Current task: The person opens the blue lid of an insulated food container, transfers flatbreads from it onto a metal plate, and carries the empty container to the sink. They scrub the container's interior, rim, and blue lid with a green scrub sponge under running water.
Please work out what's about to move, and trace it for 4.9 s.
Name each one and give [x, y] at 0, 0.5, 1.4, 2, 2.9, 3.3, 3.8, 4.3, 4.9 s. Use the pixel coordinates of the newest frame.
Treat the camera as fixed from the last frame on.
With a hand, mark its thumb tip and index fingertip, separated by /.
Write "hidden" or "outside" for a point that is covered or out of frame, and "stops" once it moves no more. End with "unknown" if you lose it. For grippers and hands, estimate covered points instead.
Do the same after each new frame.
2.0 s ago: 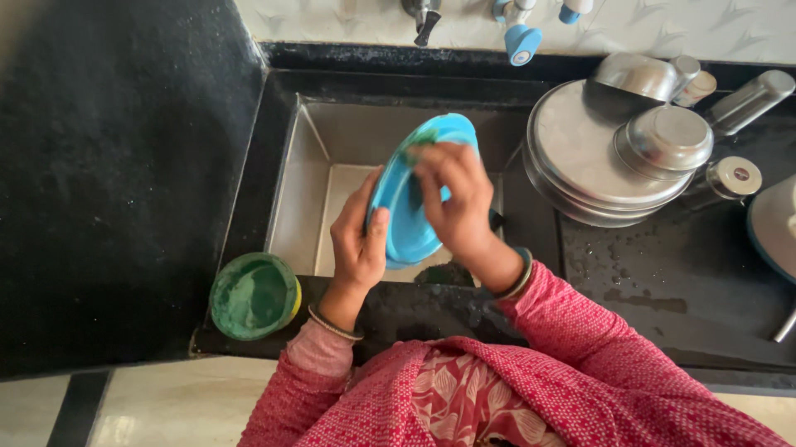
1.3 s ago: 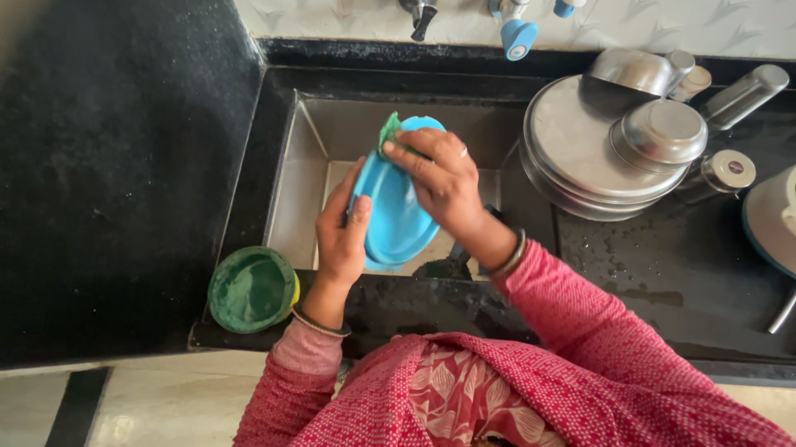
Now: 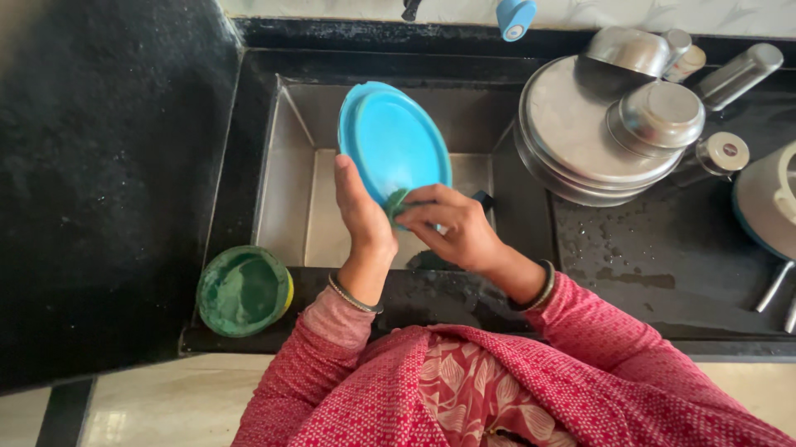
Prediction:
blue plastic container lid: [396, 149] [420, 153] [404, 187] [384, 195] [383, 246] [371, 252] [369, 261] [414, 191] [364, 138]
green scrub sponge: [397, 205] [400, 195] [452, 278] [389, 267] [243, 267] [227, 289] [326, 227] [374, 185] [400, 169]
left hand: [340, 156]/[357, 132] [386, 171]/[389, 125] [328, 186]/[355, 161] [321, 191]/[334, 172] [348, 288]/[331, 263] [342, 290]/[333, 271] [302, 245]/[337, 231] [348, 195]/[383, 182] [310, 175]/[336, 149]
right hand: [409, 223]/[400, 214] [385, 207]/[403, 190] [461, 265]/[449, 257] [414, 270]/[398, 266] [250, 277]/[231, 262] [248, 298]/[238, 300] [339, 234]/[325, 218] [389, 213]/[377, 187] [407, 184]/[397, 149]

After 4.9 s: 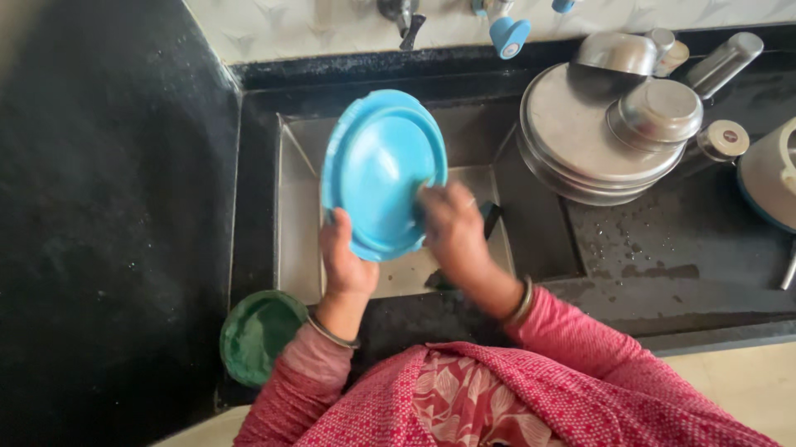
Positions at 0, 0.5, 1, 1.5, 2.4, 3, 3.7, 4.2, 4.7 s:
blue plastic container lid: [384, 174] [403, 190] [401, 210] [379, 185] [404, 218] [407, 221] [406, 221] [410, 222] [413, 237]
green scrub sponge: [423, 199] [385, 195] [398, 206] [428, 211] [431, 179] [434, 150] [435, 158] [409, 208] [445, 182]
left hand: [337, 217]/[356, 187] [380, 225]/[361, 192] [385, 237]/[371, 207] [354, 214]/[336, 184] [370, 245]/[367, 204] [407, 259]/[390, 244] [406, 267]/[389, 219] [410, 268]/[395, 220] [416, 281]/[402, 236]
right hand: [430, 212]/[418, 180] [416, 214]/[395, 201] [422, 218]/[409, 206] [418, 223]/[425, 211] [478, 166]/[453, 180] [441, 174]/[431, 156] [450, 192]/[434, 170] [452, 207]/[435, 200] [471, 198]/[453, 187]

